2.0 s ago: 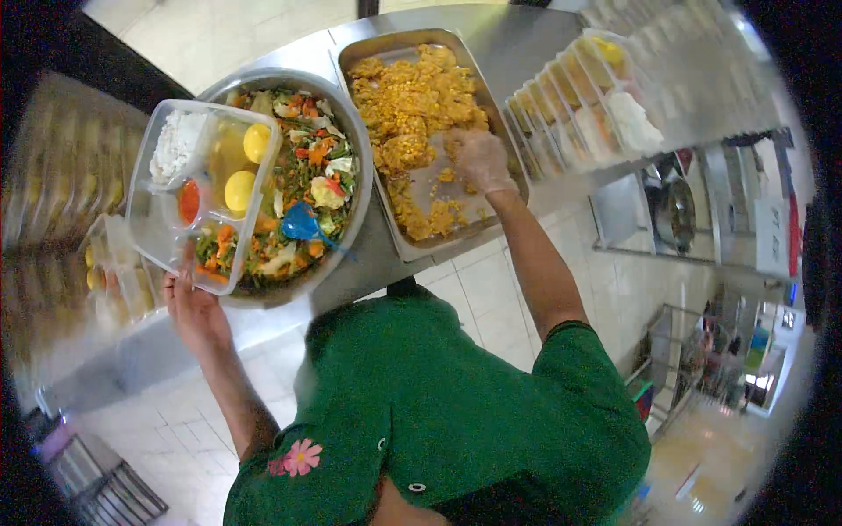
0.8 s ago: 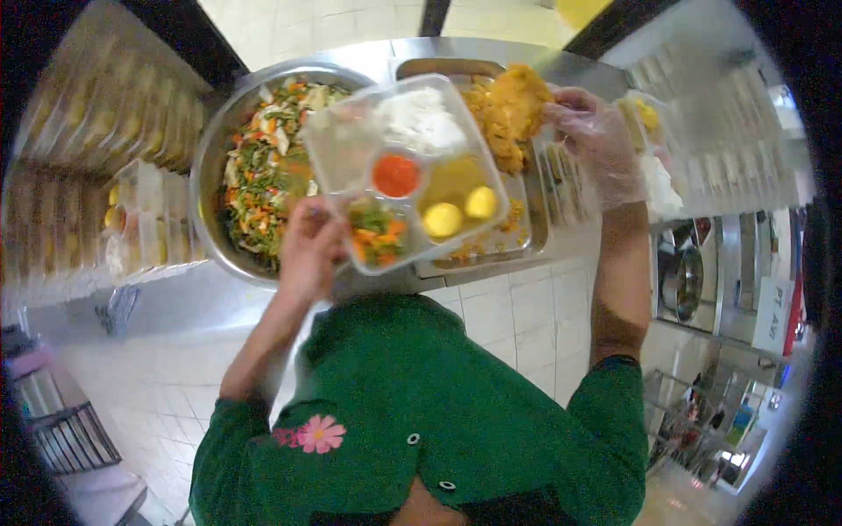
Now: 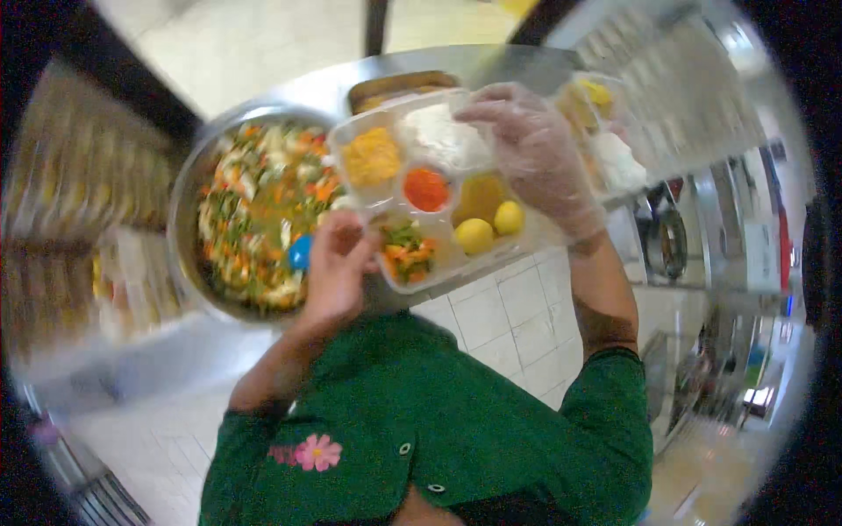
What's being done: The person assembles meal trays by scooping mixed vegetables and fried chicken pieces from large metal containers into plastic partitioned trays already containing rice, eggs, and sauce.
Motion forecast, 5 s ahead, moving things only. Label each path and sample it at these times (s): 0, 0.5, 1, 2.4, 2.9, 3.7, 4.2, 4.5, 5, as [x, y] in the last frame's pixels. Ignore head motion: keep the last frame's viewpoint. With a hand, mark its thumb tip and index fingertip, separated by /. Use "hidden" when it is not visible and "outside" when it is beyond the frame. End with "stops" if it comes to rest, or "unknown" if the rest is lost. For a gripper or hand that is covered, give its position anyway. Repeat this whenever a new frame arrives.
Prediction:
clear partitioned meal tray: [428, 188] [582, 94] [606, 108] [639, 114] stops
clear partitioned meal tray: [116, 283] [116, 283] [116, 283] [138, 281] [140, 285] [135, 297] [142, 308] [147, 308] [165, 291]
blue plastic serving spoon: [303, 254] hidden hidden [266, 205] [262, 221] [260, 247] [266, 236] [264, 237] [245, 203]
golden fried piece: [371, 156] [561, 52] [606, 83] hidden hidden hidden hidden hidden hidden
left hand: [373, 234]/[360, 222] [559, 94]/[550, 85] [624, 123]/[599, 108] [100, 321]/[105, 314] [103, 325]/[106, 320] [109, 361]/[112, 347] [128, 373]/[124, 371] [135, 374]/[131, 371] [152, 358]/[146, 359]
right hand: [496, 130]/[472, 118] [667, 281]/[671, 269] [633, 304]/[637, 292] [299, 202]/[301, 196] [281, 217]/[282, 210] [282, 240]/[282, 235] [292, 222]/[297, 220] [289, 233]/[290, 225] [281, 195]/[280, 187]

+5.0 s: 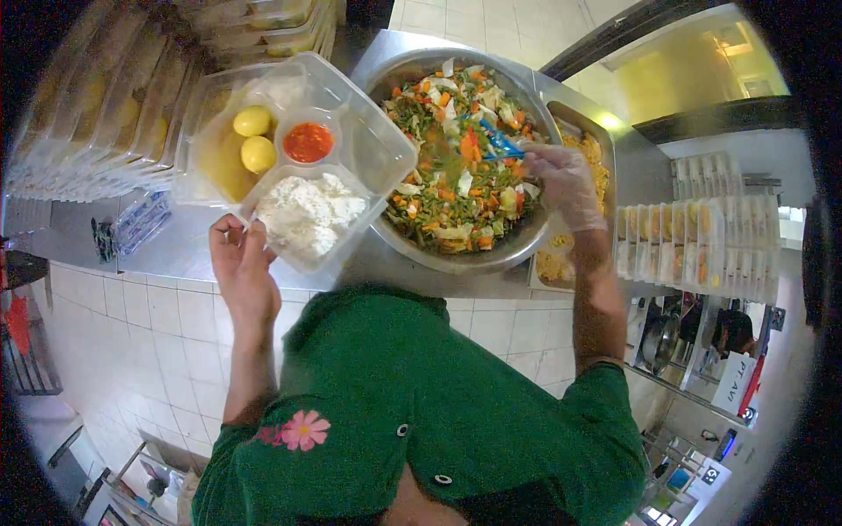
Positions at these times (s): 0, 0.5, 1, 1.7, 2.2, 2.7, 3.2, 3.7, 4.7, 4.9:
clear partitioned meal tray: [303, 155] [391, 183] [409, 204] [431, 193] [479, 207] [513, 213] [537, 219] [546, 222] [552, 237] [563, 237]
blue plastic serving spoon: [501, 142] [460, 115] [500, 123] [512, 264] [512, 264] [512, 264] hidden hidden hidden hidden
golden fried piece: hidden hidden hidden hidden [572, 231] [572, 231] [575, 236] [575, 230] [565, 270] [570, 269]
left hand: [256, 225]/[242, 221] [329, 239]/[315, 226] [337, 253]/[326, 238] [348, 253]/[333, 232] [426, 285]/[408, 260] [462, 289]/[448, 270] [480, 276]/[467, 261] [476, 263]/[468, 251] [478, 257]/[470, 242] [475, 249]/[471, 233]
right hand: [527, 158]/[520, 150] [511, 127]/[499, 104] [544, 166]/[545, 141] [580, 258]/[579, 258] [587, 240]/[587, 240] [595, 215]/[597, 216] [593, 235]/[596, 231] [580, 233]/[586, 224] [592, 277]/[585, 274] [608, 280]/[601, 273]

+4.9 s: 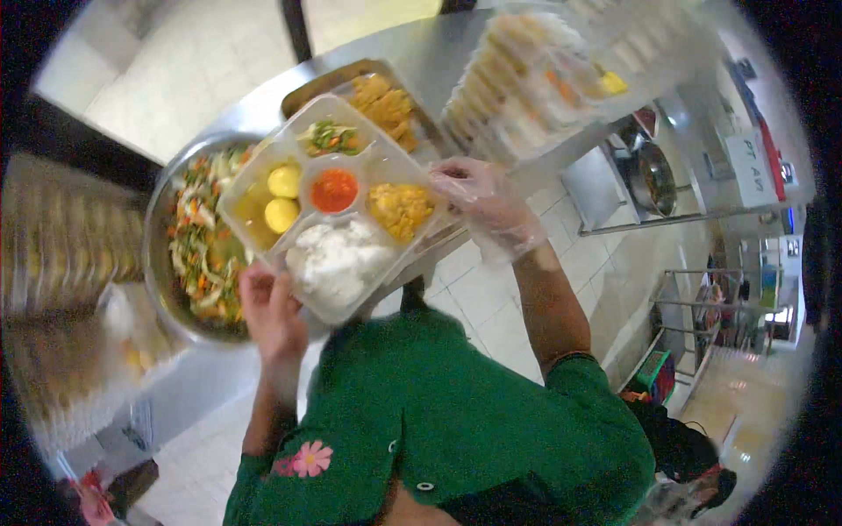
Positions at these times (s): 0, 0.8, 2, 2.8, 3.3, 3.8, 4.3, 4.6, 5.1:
clear partitioned meal tray: [331, 200] [558, 40] [576, 32] stops
clear partitioned meal tray: [129, 335] [129, 335] [129, 335] [133, 321] [130, 321] [144, 300] [179, 245] [187, 232] [179, 237]
blue plastic serving spoon: hidden hidden [330, 223] [250, 215] [267, 201] [278, 176] [209, 189] [199, 247] [219, 179]
golden fried piece: [400, 209] [612, 62] hidden hidden hidden hidden hidden hidden hidden
left hand: [281, 273]/[271, 263] [532, 36]/[512, 31] [127, 365]/[130, 358] [131, 368]/[129, 359] [149, 376]/[145, 373] [170, 355]/[162, 355] [203, 287]/[194, 291] [208, 278]/[198, 280] [200, 291]/[188, 292]
right hand: [438, 185]/[438, 183] [630, 66]/[625, 55] [373, 208]/[377, 202] [274, 201]/[278, 197] [294, 191]/[296, 186] [308, 168]/[307, 164] [244, 165]/[239, 163] [251, 208]/[216, 205] [275, 167]/[262, 152]

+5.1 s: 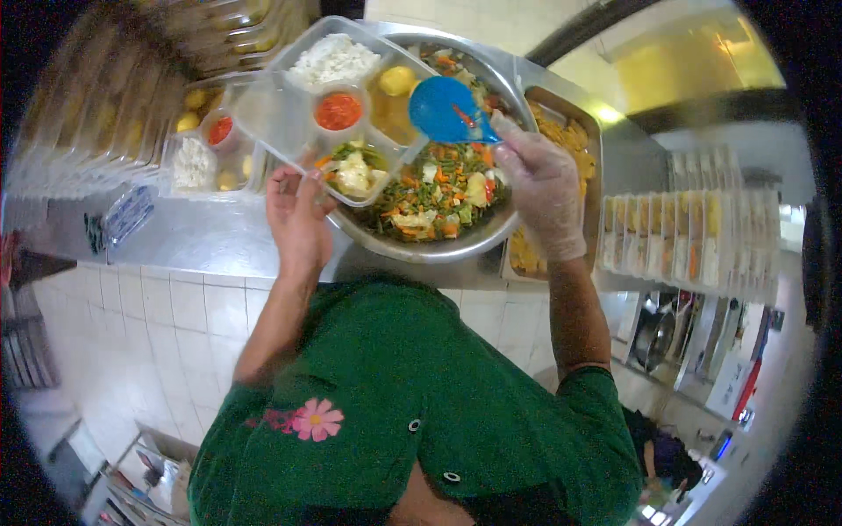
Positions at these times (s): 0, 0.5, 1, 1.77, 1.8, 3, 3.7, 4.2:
clear partitioned meal tray: [339, 110] [335, 108] [380, 142] [518, 210] [523, 212] [739, 236] [718, 237] [718, 237]
blue plastic serving spoon: [460, 116] [466, 216] stops
golden fried piece: hidden hidden [561, 191] [609, 156] [601, 158] [755, 215] hidden hidden
left hand: [313, 177]/[296, 167] [284, 168]/[275, 152] [342, 216]/[332, 192] [476, 245]/[468, 225] [480, 246]/[472, 226] [746, 254]/[743, 237] [697, 249]/[692, 230] [168, 183]/[165, 179]
right hand: [504, 153]/[501, 129] [497, 224]/[498, 225] [572, 192]/[571, 181] [636, 159]/[633, 150] [630, 161]/[627, 151] [754, 293]/[751, 285] [731, 321]/[734, 313] [508, 227]/[516, 213]

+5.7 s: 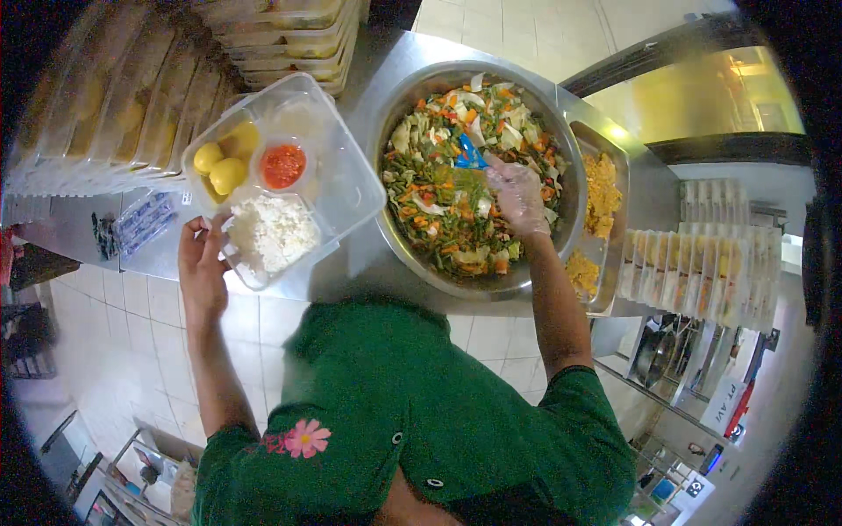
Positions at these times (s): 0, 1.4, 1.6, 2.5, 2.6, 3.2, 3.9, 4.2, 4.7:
clear partitioned meal tray: [283, 178] [359, 193] [361, 181] [506, 219] [510, 218] [528, 205] [561, 218] [565, 231] [664, 241]
blue plastic serving spoon: [472, 156] [528, 210] [515, 251] stops
golden fried piece: hidden hidden hidden [586, 227] [586, 233] [610, 207] [604, 250] [602, 270] [688, 291]
left hand: [215, 226]/[216, 219] [296, 248]/[289, 238] [295, 239]/[285, 228] [492, 286]/[474, 272] [496, 287]/[479, 273] [502, 251]/[491, 243] [514, 244]/[507, 232] [523, 249]/[517, 240] [644, 257]/[642, 235]
right hand: [492, 174]/[493, 163] [547, 233]/[550, 225] [532, 266]/[533, 269] [590, 229]/[593, 226] [588, 238]/[592, 232] [614, 221]/[615, 217] [631, 262]/[628, 253] [616, 281]/[609, 280] [694, 306]/[687, 299]

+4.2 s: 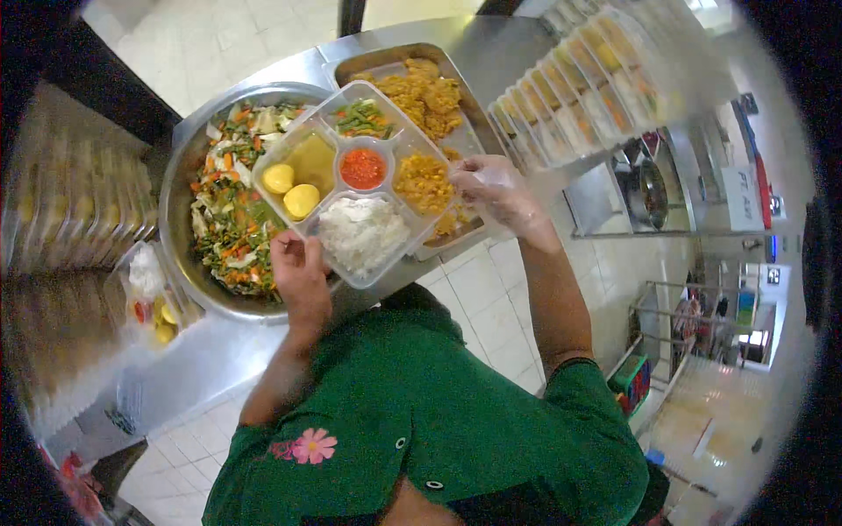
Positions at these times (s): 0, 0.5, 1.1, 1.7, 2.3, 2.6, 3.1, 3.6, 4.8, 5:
clear partitioned meal tray: [358, 180] [423, 102] [658, 43] [651, 47] stops
clear partitioned meal tray: [150, 300] [150, 300] [150, 300] [150, 300] [150, 300] [150, 300] [152, 307] [149, 324] [144, 298] [157, 274]
blue plastic serving spoon: [332, 227] [332, 227] [332, 227] [332, 227] [333, 233] [316, 188] [244, 201] [266, 202] [266, 199] [239, 200]
golden fried piece: [424, 183] [526, 124] [703, 84] hidden hidden hidden hidden hidden hidden hidden
left hand: [313, 237]/[304, 233] [350, 164]/[343, 141] [681, 48]/[656, 32] [605, 86]/[587, 77] [135, 354]/[131, 355] [140, 346]/[142, 341] [140, 345]/[140, 338] [155, 372]/[149, 364] [166, 343]/[157, 341] [175, 323]/[163, 319]
right hand: [455, 179]/[456, 182] [561, 133]/[556, 131] [708, 84]/[698, 82] [693, 145]/[705, 138] [354, 224]/[372, 215] [358, 188]/[364, 185] [263, 191]/[265, 181] [284, 200]/[287, 194] [287, 192]/[287, 185] [254, 191]/[255, 183]

